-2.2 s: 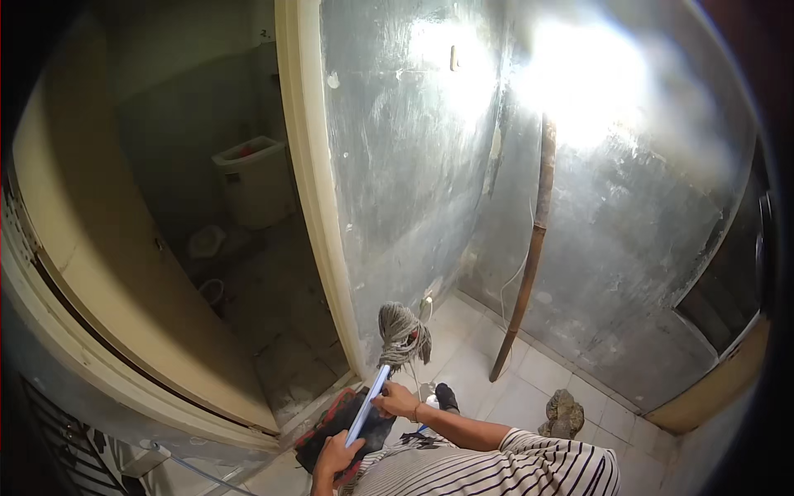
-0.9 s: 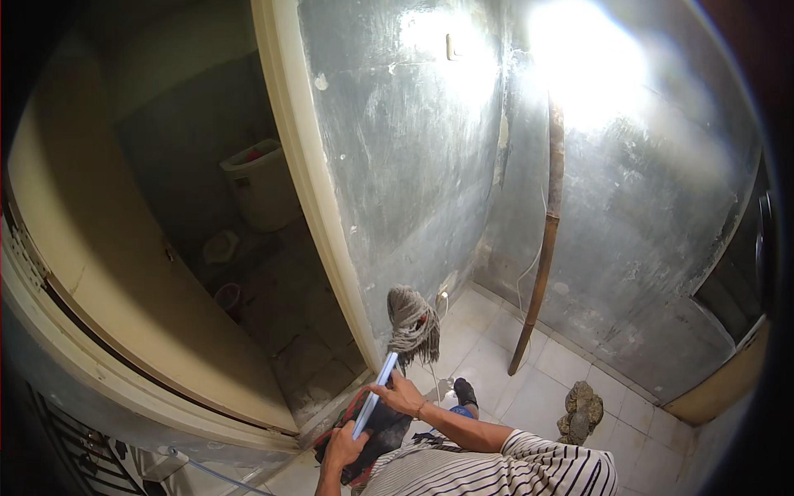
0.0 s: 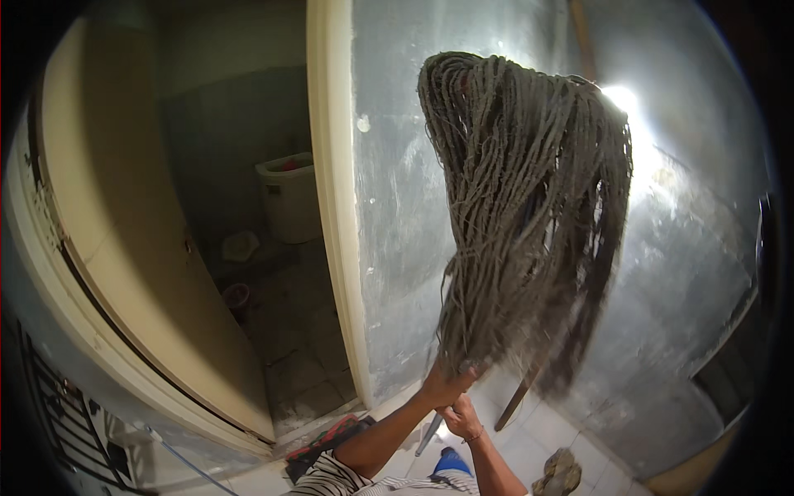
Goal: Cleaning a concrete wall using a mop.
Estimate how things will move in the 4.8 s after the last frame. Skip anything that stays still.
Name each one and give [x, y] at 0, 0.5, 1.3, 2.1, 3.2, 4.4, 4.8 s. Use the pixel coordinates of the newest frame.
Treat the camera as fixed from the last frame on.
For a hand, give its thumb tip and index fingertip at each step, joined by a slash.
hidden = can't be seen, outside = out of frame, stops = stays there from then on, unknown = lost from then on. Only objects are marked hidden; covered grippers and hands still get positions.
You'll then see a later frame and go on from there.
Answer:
string mop with light blue handle: [478, 335] [516, 275] [508, 103] [491, 116] [528, 118] [554, 166] [566, 142]
left hand: [477, 377]/[475, 356] [543, 272]/[538, 276] [483, 6]/[472, 16] [527, 161]/[517, 124] [529, 92]/[528, 96] [556, 150]/[557, 146] [562, 122]/[563, 114]
right hand: [434, 408]/[436, 394] [508, 359]/[502, 353] [527, 305]/[521, 292] [514, 335]/[506, 341] [537, 236]/[531, 253] [551, 309]/[546, 323] [564, 221]/[552, 241]

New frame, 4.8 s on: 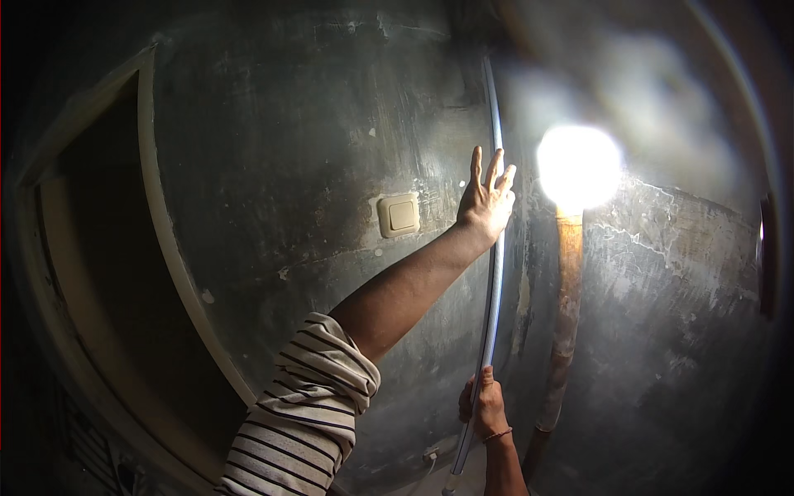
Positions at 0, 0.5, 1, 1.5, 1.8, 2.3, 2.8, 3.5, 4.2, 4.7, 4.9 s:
string mop with light blue handle: [499, 242] [484, 268] [410, 246] [461, 242] [458, 243] [460, 249] [443, 255] [419, 259] [441, 248] [414, 285] [440, 255]
left hand: [496, 208]/[500, 193] [478, 304]/[473, 306] [427, 290]/[420, 293] [467, 222]/[469, 223] [458, 286]/[456, 290] [468, 298]/[466, 302] outside outside outside [416, 256]/[439, 248] [428, 214]/[436, 216]
right hand: [490, 368]/[472, 396] [444, 443]/[435, 461] [430, 449]/[428, 464] [439, 407]/[423, 428] [430, 452]/[420, 475] [462, 455]/[453, 475] [439, 484]/[440, 495] [437, 464]/[443, 475] [452, 462]/[453, 476] [429, 488]/[430, 492] [447, 478]/[452, 482]

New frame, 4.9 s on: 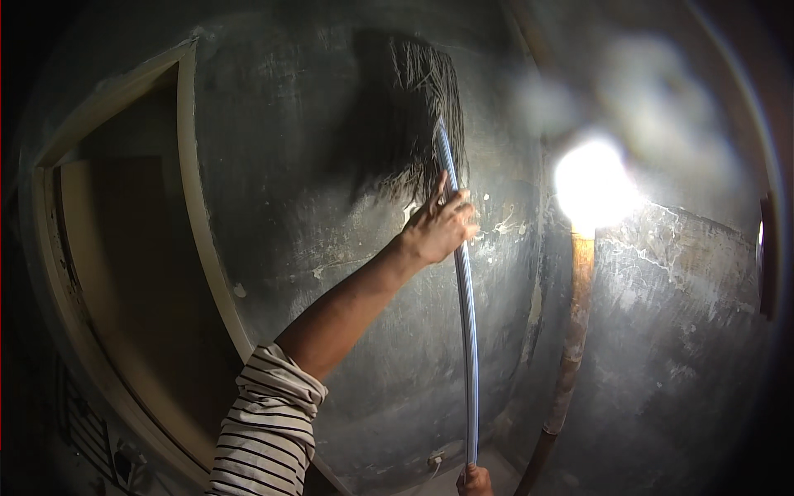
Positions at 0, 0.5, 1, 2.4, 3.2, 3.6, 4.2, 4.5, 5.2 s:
string mop with light blue handle: [463, 263] [462, 262] [474, 249] [487, 298] [375, 246] [309, 251] [278, 250] [285, 257] [370, 352]
left hand: [454, 225]/[461, 227] [452, 227]/[452, 228] [471, 206]/[475, 201] [496, 301]/[489, 305] [364, 199]/[358, 219] [304, 189]/[299, 190] [252, 150]/[246, 148] [269, 188]/[264, 184] [385, 389]/[383, 397]
right hand: [458, 473]/[462, 478] [452, 471]/[459, 451] [449, 428]/[460, 404] [510, 434]/[517, 406] [438, 459]/[448, 451] [408, 470]/[408, 454] [393, 463]/[384, 464] [402, 462]/[400, 461] outside

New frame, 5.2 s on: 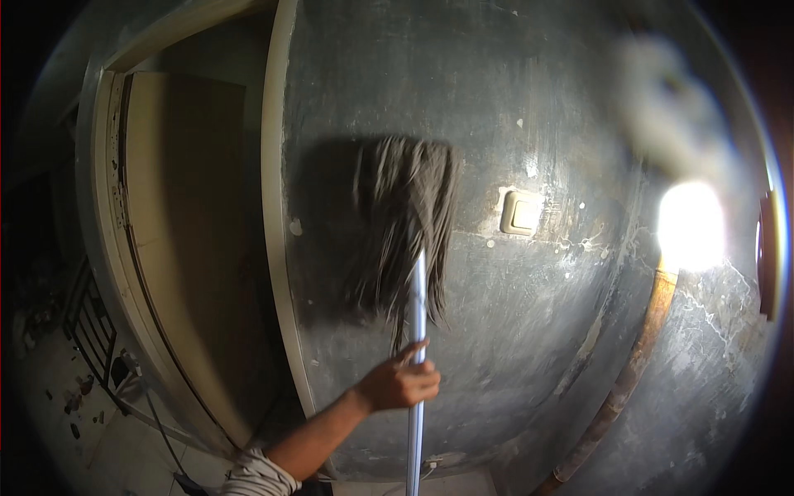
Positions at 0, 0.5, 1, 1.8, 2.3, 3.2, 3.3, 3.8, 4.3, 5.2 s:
string mop with light blue handle: [418, 335] [495, 181] [447, 339] [409, 391] [464, 338] [399, 437] [388, 409] [359, 402] [403, 367] [402, 411]
left hand: [426, 380]/[421, 388] [484, 77]/[490, 74] [458, 374]/[453, 380] [425, 416]/[421, 427] [455, 368]/[449, 378] [423, 463]/[417, 469] [415, 430]/[410, 437] [392, 423]/[387, 432] [415, 400]/[408, 414] [420, 438]/[408, 452]
right hand: outside [440, 425]/[442, 400] outside outside outside outside outside outside outside outside

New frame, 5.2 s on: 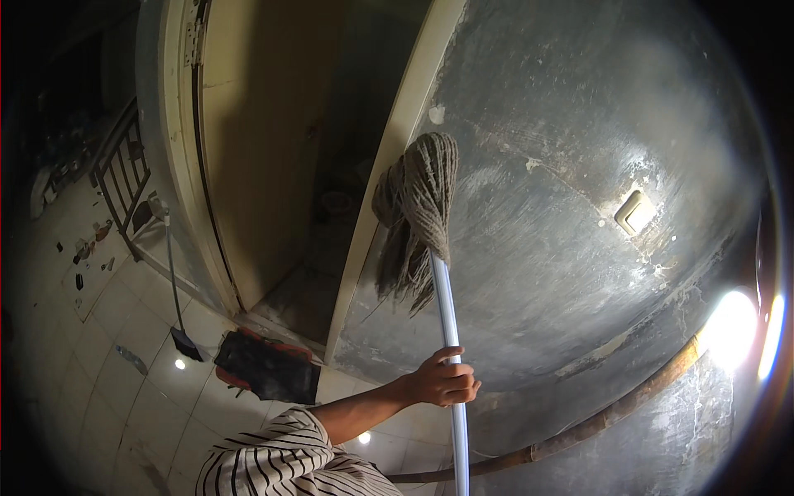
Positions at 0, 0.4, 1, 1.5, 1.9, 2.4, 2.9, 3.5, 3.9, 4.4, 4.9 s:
string mop with light blue handle: [450, 337] [551, 211] [488, 285] [404, 398] [371, 444] [347, 436] [367, 437] [399, 412] [404, 374] [460, 374] [414, 359]
left hand: [476, 379]/[462, 389] [576, 261]/[561, 271] [512, 340]/[504, 343] [425, 422]/[423, 423] [376, 439]/[379, 441] [343, 438]/[349, 442] [358, 452]/[368, 443] [352, 409]/[352, 410] [349, 373]/[349, 365] [333, 356]/[328, 347] [344, 359]/[335, 350]
right hand: outside [484, 477]/[482, 478] [449, 493]/outside outside outside outside [244, 455]/[247, 460] [371, 402]/[364, 405] [450, 367]/[442, 367] [522, 373]/[523, 377] [475, 359]/[479, 359]

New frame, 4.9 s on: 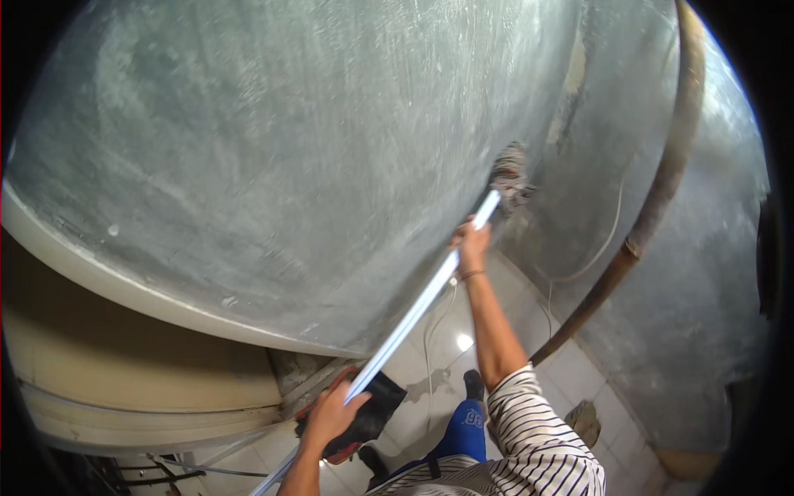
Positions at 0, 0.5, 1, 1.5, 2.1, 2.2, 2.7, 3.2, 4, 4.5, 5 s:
string mop with light blue handle: [419, 308] [315, 387] [479, 278] [332, 393] [502, 251] [496, 250] [531, 173] [481, 262] [457, 311] [387, 338] [417, 309]
left hand: [368, 398]/[351, 396] [263, 474]/[255, 468] [449, 327]/[436, 327] [298, 472]/[292, 473] [458, 322]/[440, 322] [463, 319]/[446, 319] [494, 270]/[473, 270] [446, 318]/[429, 317] [423, 381]/[406, 380] [333, 442]/[320, 438] [366, 409]/[354, 408]
right hand: [469, 224]/[472, 219] [338, 336]/[349, 334] [496, 229]/[507, 228] [310, 412]/[326, 399] [501, 223]/[510, 218] [506, 216]/[513, 214] [544, 107]/[550, 99] [497, 231]/[503, 227] [463, 290]/[468, 289] [386, 336]/[401, 332] [420, 306]/[437, 299]

